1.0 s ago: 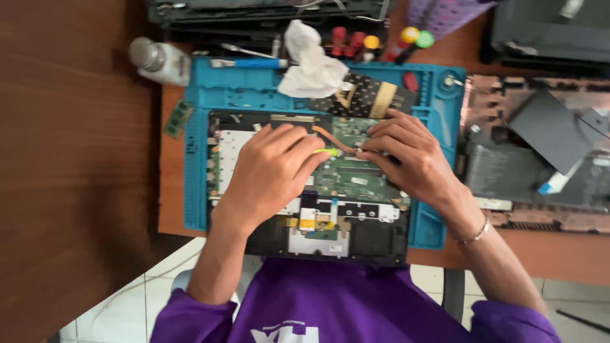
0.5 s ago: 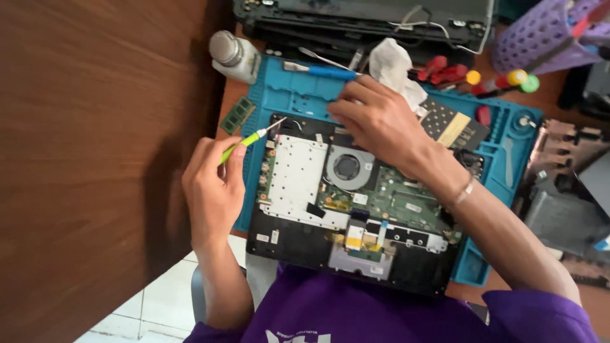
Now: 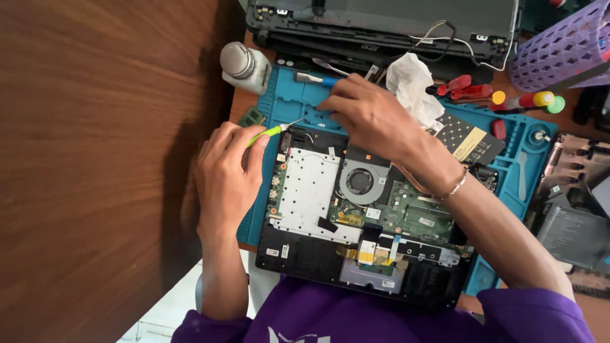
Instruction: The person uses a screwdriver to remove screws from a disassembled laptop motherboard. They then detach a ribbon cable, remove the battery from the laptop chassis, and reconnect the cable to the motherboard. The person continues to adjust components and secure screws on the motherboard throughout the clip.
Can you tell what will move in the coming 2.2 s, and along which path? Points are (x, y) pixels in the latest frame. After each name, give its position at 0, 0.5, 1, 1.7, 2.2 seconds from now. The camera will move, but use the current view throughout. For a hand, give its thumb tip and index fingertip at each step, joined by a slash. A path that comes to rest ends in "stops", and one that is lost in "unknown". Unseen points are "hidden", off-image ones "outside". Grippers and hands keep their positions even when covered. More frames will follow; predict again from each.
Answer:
lime green screwdriver: (273, 131) (275, 130) (271, 138) (382, 191) (422, 211)
left hand: (265, 138)/(261, 132) (266, 137)/(262, 131) (262, 143)/(260, 138) (368, 197)/(371, 185) (408, 213)/(414, 204)
right hand: (333, 118)/(325, 108) (331, 121)/(322, 115) (324, 114)/(327, 107) (433, 180)/(424, 182) (453, 197)/(448, 196)

